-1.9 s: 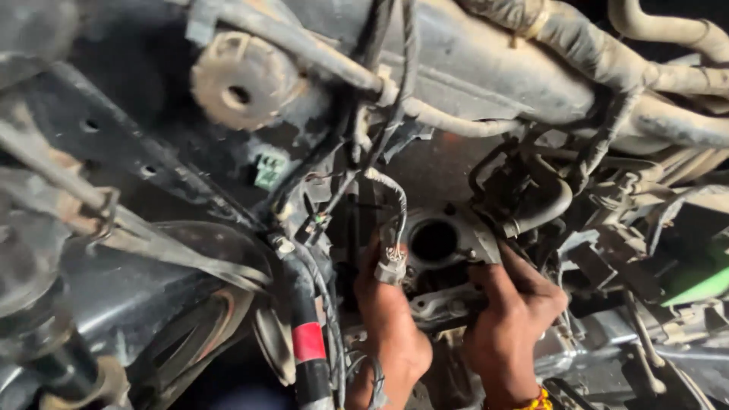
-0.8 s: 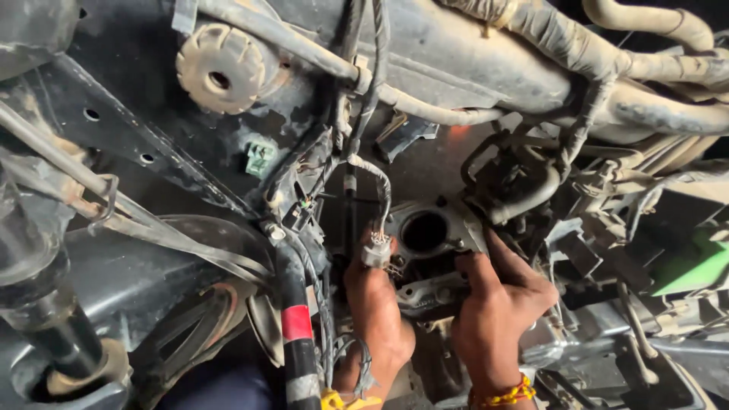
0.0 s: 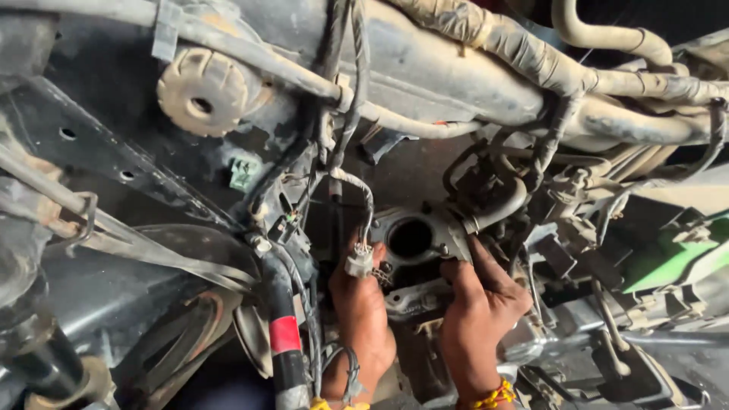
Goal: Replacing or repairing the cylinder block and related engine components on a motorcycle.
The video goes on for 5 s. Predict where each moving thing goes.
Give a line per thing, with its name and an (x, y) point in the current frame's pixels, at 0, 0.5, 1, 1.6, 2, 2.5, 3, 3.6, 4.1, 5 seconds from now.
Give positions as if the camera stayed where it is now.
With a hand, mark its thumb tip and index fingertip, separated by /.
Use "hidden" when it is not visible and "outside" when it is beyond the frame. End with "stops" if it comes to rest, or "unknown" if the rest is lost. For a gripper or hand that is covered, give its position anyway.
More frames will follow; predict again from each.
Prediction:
grey metal cylinder head: (418, 260) (421, 261) (422, 246) (417, 259) (415, 269) (416, 262) (429, 259) (436, 263) (440, 262) (448, 258)
dark metal timing chain: (384, 273) (387, 274) (387, 257) (382, 274) (375, 288) (379, 273) (414, 267) (421, 264) (425, 264) (429, 269)
left hand: (368, 251)/(373, 236) (378, 259)/(382, 248) (374, 252)/(381, 245) (360, 258)/(370, 242) (362, 267)/(376, 253) (386, 243)/(375, 227) (429, 243)/(386, 212) (437, 238)/(403, 215) (440, 237)/(403, 214) (442, 239)/(410, 216)
right hand: (465, 264)/(471, 238) (467, 259)/(469, 234) (468, 256)/(468, 231) (449, 277)/(455, 252) (470, 258)/(473, 241) (460, 250)/(465, 241) (492, 280)/(495, 266) (577, 383)/(595, 361) (566, 363)/(591, 346) (520, 351)/(529, 327)

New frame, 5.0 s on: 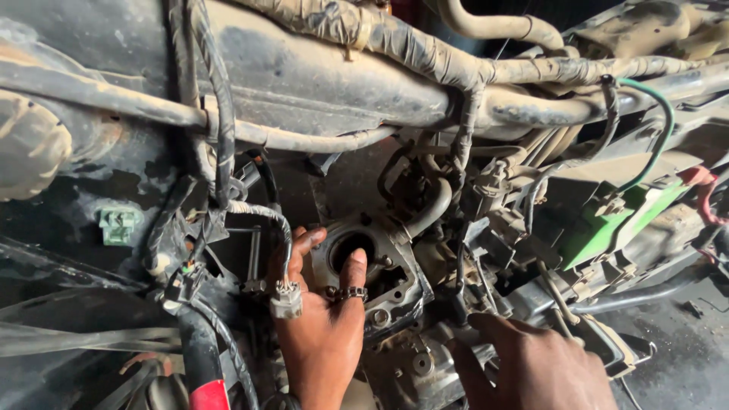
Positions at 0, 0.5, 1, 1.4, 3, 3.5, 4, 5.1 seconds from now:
grey metal cylinder head: (370, 276) (370, 276) (369, 276) (367, 275) hidden hidden (405, 264) (392, 276)
dark metal timing chain: (352, 293) (352, 294) (352, 294) (351, 293) hidden hidden (373, 283) (349, 278)

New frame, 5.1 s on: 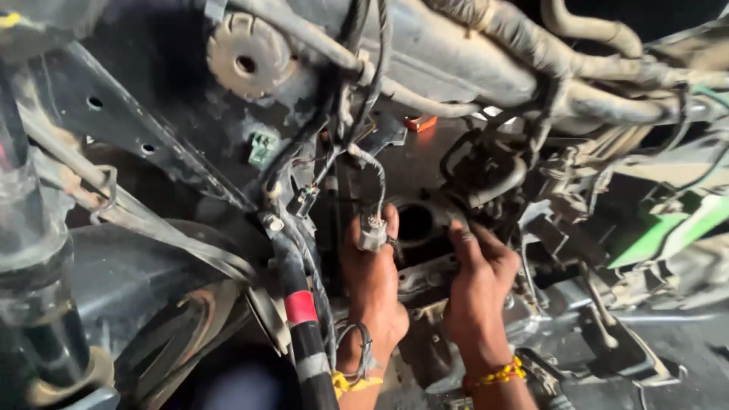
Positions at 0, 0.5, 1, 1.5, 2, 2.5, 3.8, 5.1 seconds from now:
grey metal cylinder head: (423, 246) (413, 242) (415, 233) (427, 224) (433, 217) (437, 226) stops
dark metal timing chain: (391, 241) (384, 240) (388, 234) (400, 226) (407, 221) (395, 230) (400, 224) (398, 231)
left hand: (387, 223)/(390, 225) (387, 214)/(384, 213) (392, 202)/(372, 188) (413, 195)/(398, 188) (419, 187)/(396, 183) (401, 191)/(384, 189) (399, 193)/(406, 193) (401, 196)/(403, 196)
right hand: (463, 232)/(457, 241) (455, 235)/(451, 223) (459, 225)/(452, 220) (467, 222)/(471, 204) (469, 217)/(472, 201) (484, 224)/(489, 203) (475, 222)/(483, 208) (473, 225)/(484, 210)

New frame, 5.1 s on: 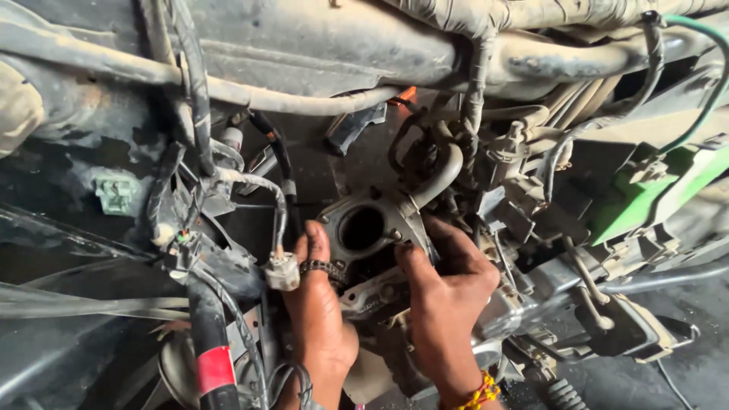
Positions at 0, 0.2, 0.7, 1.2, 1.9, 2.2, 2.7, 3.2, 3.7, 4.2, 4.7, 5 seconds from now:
grey metal cylinder head: (371, 253) (373, 250) (357, 259) (360, 254) (358, 258) (362, 260) (361, 253) (358, 251) (358, 252) (361, 251) (353, 244) (355, 243)
dark metal timing chain: (320, 268) (327, 270) (303, 272) (315, 266) (314, 278) (318, 280) (325, 276) (323, 275) (319, 275) (319, 269) (298, 259) (302, 258)
left hand: (309, 229)/(325, 218) (304, 234)/(322, 220) (297, 233)/(317, 215) (298, 234)/(307, 216) (292, 243)/(303, 229) (293, 243)/(308, 236) (291, 238)/(302, 223) (289, 238)/(299, 221) (285, 236)/(302, 221) (290, 235)/(303, 223) (288, 227)/(301, 212) (292, 219)/(317, 211)
right hand: (408, 245)/(422, 220) (411, 239)/(419, 221) (403, 249)/(417, 227) (402, 249)/(412, 219) (403, 220)/(399, 219) (407, 210)/(391, 215) (416, 205)/(399, 195) (419, 206)/(401, 205) (430, 212)/(416, 232) (424, 210)/(414, 216) (408, 199)/(398, 213) (395, 201)/(386, 204)

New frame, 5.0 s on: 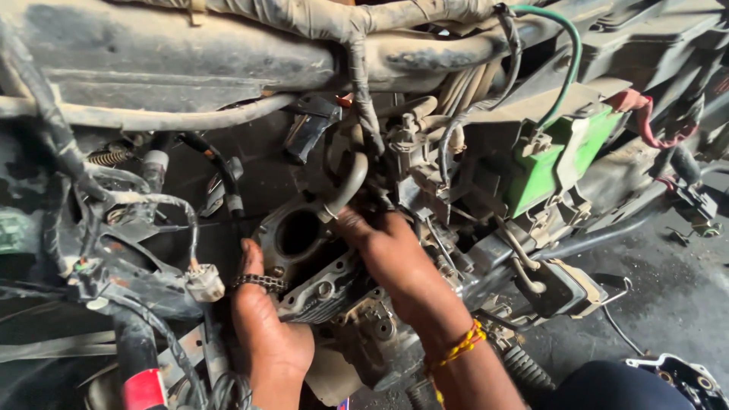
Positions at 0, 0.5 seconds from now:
right hand: (340, 212)/(336, 217) (330, 227)/(359, 248)

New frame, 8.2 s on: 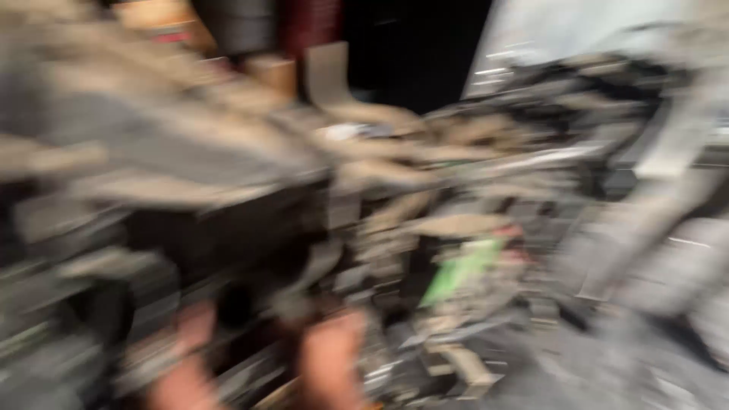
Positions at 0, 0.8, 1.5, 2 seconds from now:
grey metal cylinder head: (245, 330) outside outside outside
left hand: (267, 409)/(278, 381) (214, 390)/(226, 375) (224, 394)/(213, 365) (210, 398)/(215, 378)
right hand: (399, 310)/(400, 303) (308, 393)/(313, 401) (334, 376)/(335, 378) (285, 396)/(288, 382)

